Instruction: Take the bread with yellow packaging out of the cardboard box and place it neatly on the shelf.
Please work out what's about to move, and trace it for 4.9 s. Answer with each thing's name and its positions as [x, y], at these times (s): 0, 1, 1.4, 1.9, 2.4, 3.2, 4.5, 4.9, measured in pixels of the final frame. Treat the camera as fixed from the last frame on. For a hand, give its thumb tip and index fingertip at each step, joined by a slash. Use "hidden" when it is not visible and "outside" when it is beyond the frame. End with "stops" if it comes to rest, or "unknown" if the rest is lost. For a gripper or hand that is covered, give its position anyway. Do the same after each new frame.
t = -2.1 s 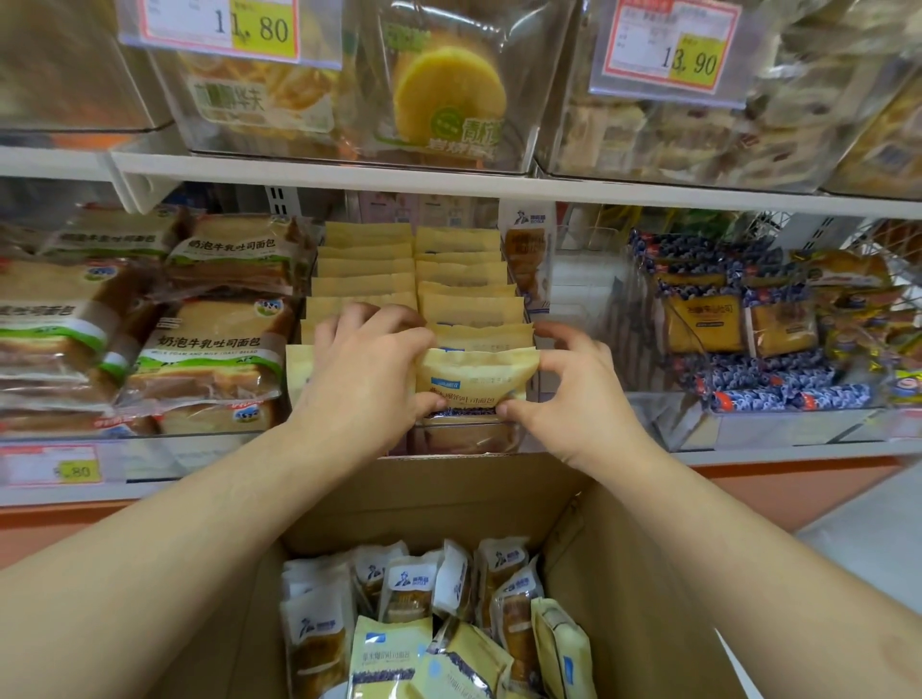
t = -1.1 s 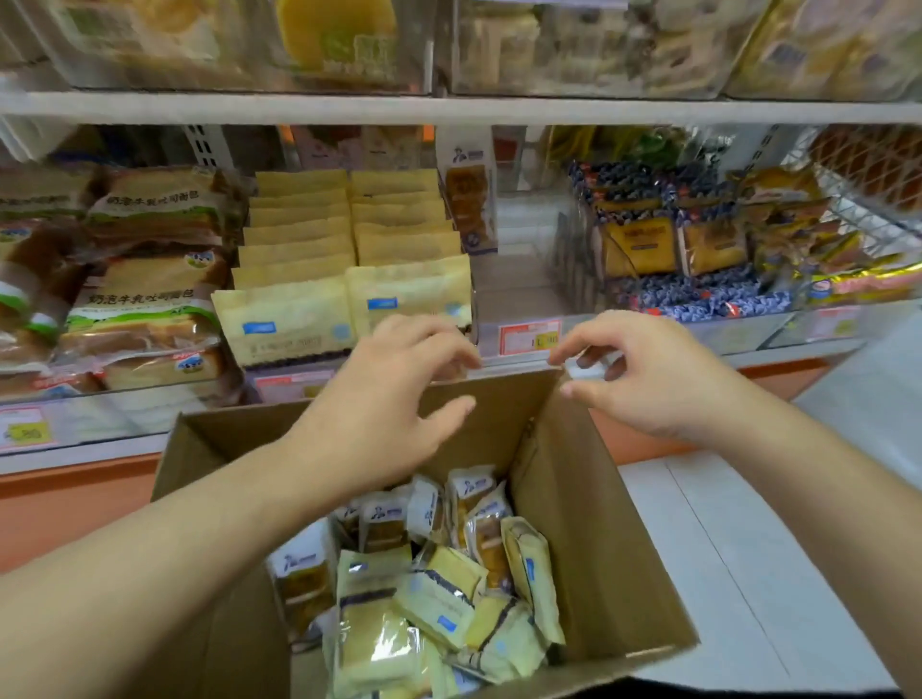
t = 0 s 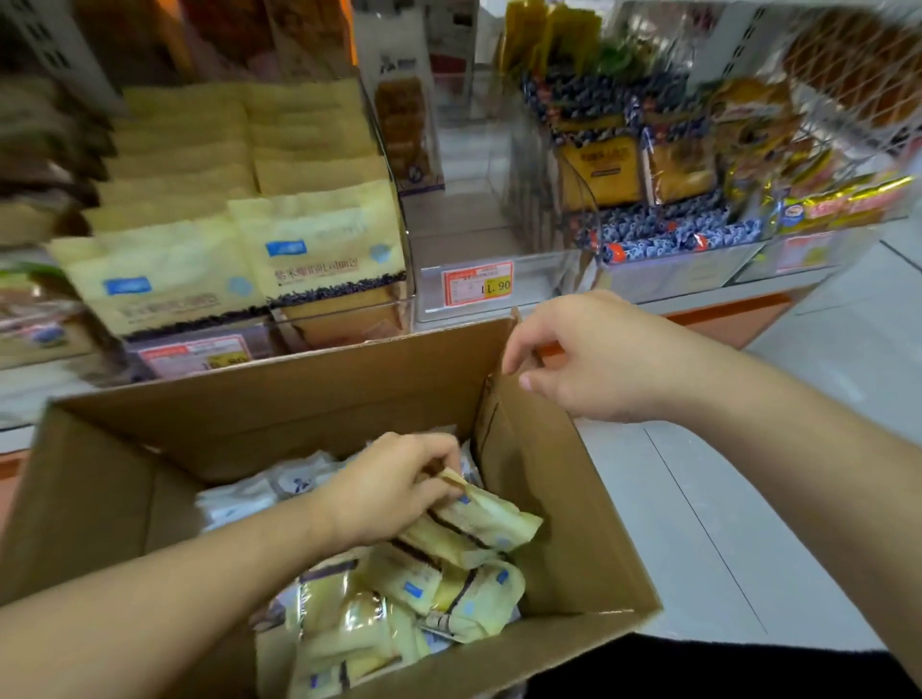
yellow toast packet: [323, 259] [323, 259] [323, 259] [323, 259] [327, 262] [351, 268] [350, 271] [357, 276]
yellow toast packet: [486, 515] [227, 246] [141, 135] [190, 137] [183, 126] stops
left hand: [460, 484]/[450, 486] [120, 297]/[28, 158] [134, 220]/[48, 98] [139, 160]/[110, 109] [230, 195]/[240, 166] [281, 171]/[285, 162] [303, 239]/[283, 177] [312, 253]/[292, 176]
right hand: [518, 371]/[499, 376] [303, 239]/[326, 183] [132, 173]/[185, 83] [188, 131]/[230, 112] [289, 237]/[302, 206] [341, 211]/[359, 165] [363, 257]/[386, 232] [373, 272]/[401, 272]

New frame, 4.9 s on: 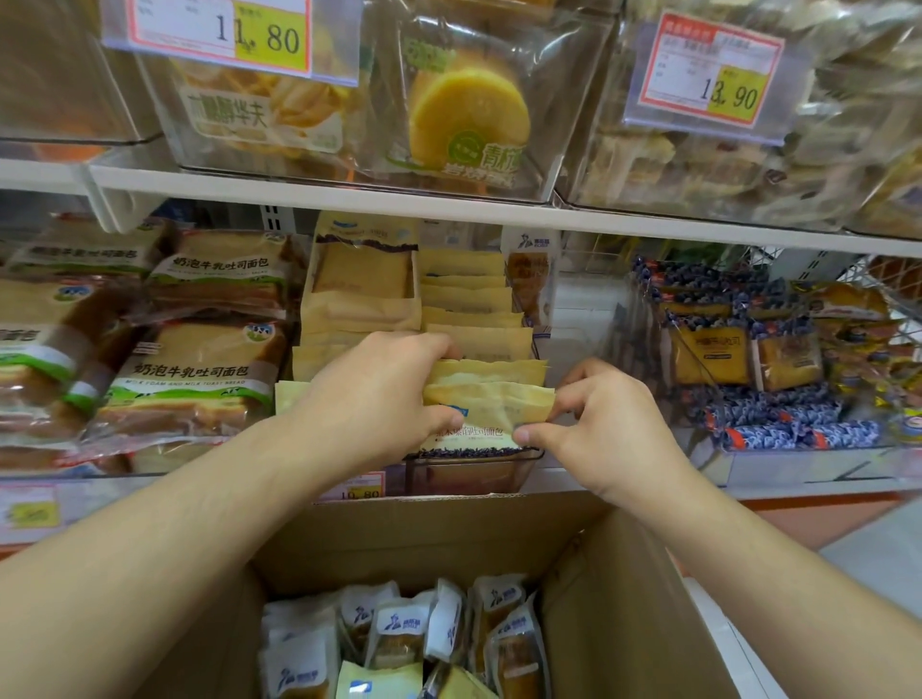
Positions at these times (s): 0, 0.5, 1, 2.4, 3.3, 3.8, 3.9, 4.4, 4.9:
yellow toast packet: hidden hidden outside outside [410, 617] [448, 453] [466, 417] [488, 298] [473, 284]
left hand: [470, 410]/[462, 338] [474, 394]/[461, 340] [393, 672]/[401, 578] [357, 691]/[351, 638] [361, 515]/[356, 528] [378, 410]/[328, 358] [430, 465]/[379, 376] [468, 315]/[443, 272] [442, 303]/[442, 257]
right hand: [511, 429]/[536, 432] [524, 398]/[546, 349] [457, 625]/[460, 596] outside [485, 506]/[504, 498] [490, 495]/[526, 422] [507, 440]/[533, 396] [489, 344]/[503, 289] [473, 309]/[493, 242]

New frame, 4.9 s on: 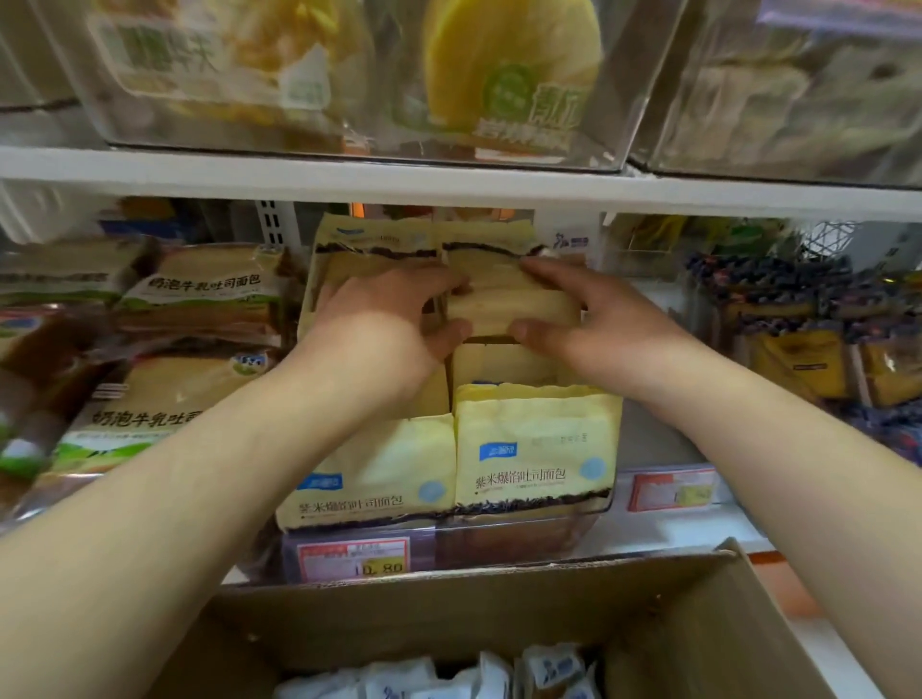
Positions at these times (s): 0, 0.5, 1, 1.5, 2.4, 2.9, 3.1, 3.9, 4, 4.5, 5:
yellow toast packet: outside outside outside outside outside outside outside [336, 432] [350, 384] [364, 330] [365, 327]
left hand: [471, 317]/[468, 261] [468, 299]/[469, 250] outside/[373, 646] outside outside outside/[299, 672] outside/[361, 698] [355, 540]/[253, 324] [354, 535]/[287, 310] [340, 404]/[300, 311] [353, 467]/[341, 336]
right hand: [509, 323]/[528, 240] [547, 320]/[549, 228] outside/[485, 670] outside outside outside outside [426, 562]/[454, 419] [428, 498]/[442, 382] [418, 418]/[419, 357] [521, 478]/[503, 386]

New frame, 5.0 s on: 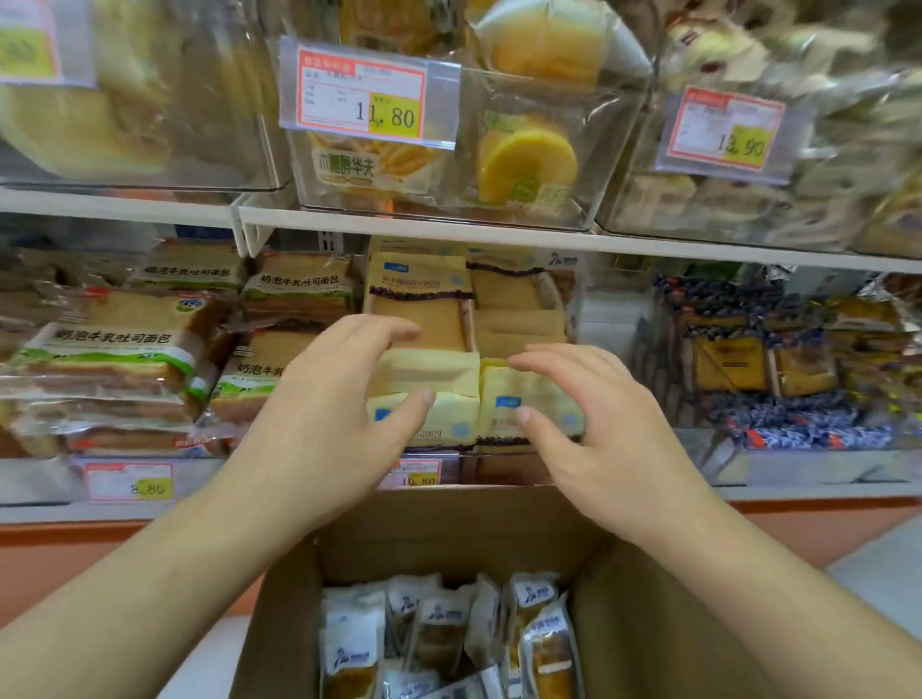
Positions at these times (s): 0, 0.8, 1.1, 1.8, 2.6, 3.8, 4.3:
yellow toast packet: outside outside outside [602, 687] [545, 524] [531, 309] [520, 305]
left hand: [431, 389]/[422, 319] outside/[593, 689] outside [588, 643]/[581, 644] [486, 422]/[500, 434] [502, 343]/[481, 283] [487, 343]/[487, 316]
right hand: [521, 407]/[512, 354] [686, 587]/[686, 520] [685, 589]/[686, 531] [678, 547]/[686, 513] [600, 408]/[621, 420] [557, 349]/[561, 298] [555, 347]/[550, 303]

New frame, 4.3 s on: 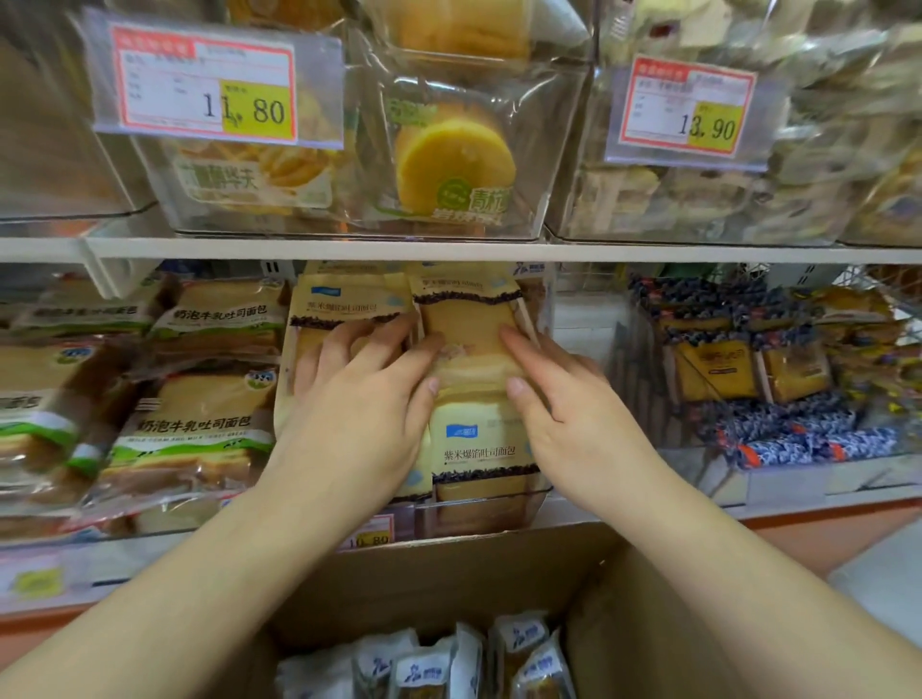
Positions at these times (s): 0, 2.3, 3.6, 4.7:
yellow toast packet: [473, 329] hidden [482, 344] [482, 344]
yellow toast packet: hidden outside [484, 586] [342, 325]
left hand: [433, 378]/[436, 343] outside [421, 608]/[300, 445] [323, 385]/[324, 327]
right hand: [516, 374]/[509, 322] outside [550, 530]/[546, 502] [350, 381]/[353, 306]

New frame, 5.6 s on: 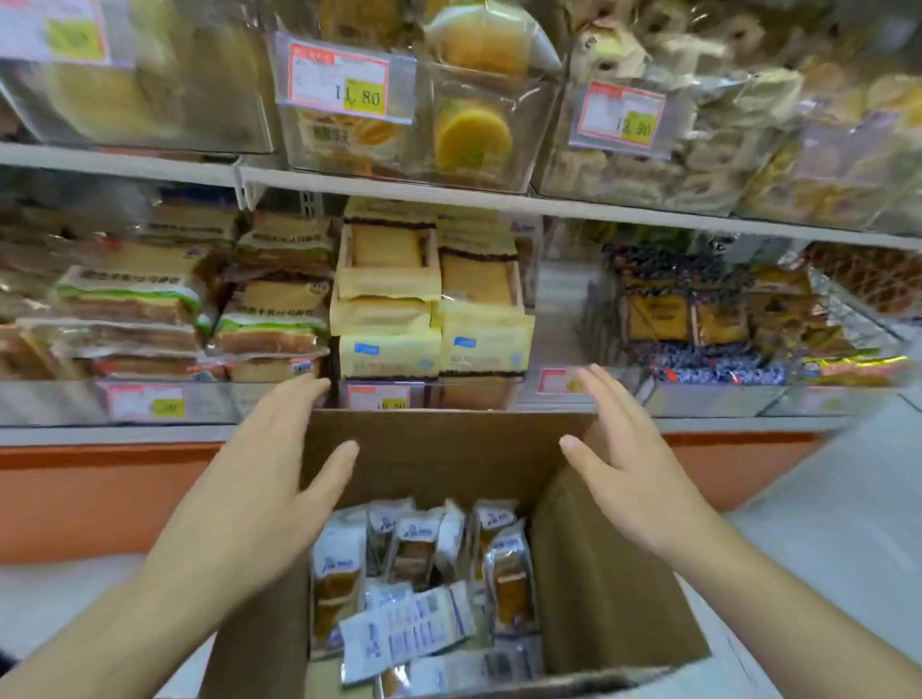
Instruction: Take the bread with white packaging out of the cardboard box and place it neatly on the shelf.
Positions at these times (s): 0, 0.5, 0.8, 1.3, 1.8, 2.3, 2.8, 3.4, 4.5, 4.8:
open cardboard box: [447, 562] [437, 560] [507, 567] [610, 574] [626, 581] stops
white bread packet: [449, 538] [449, 538] [449, 538] [449, 538] [449, 538] [449, 538] [449, 538] [593, 558] [654, 501] [651, 402]
left hand: [354, 441]/[332, 367] [332, 588]/[290, 450] [434, 581]/[389, 446] [573, 559]/[534, 450] [688, 516]/[664, 435] [693, 458]/[678, 407] [649, 502]/[630, 443] [619, 484]/[614, 447] [709, 489]/[709, 460] [694, 396]/[702, 365]
right hand: [561, 432]/[577, 362] [639, 555]/[641, 454] [719, 564]/[712, 462] [835, 593]/[841, 498] [838, 581]/[827, 496] [688, 478]/[670, 434] [649, 536]/[622, 500] [615, 560]/[580, 545] [739, 419]/[744, 409] [716, 413]/[719, 355]

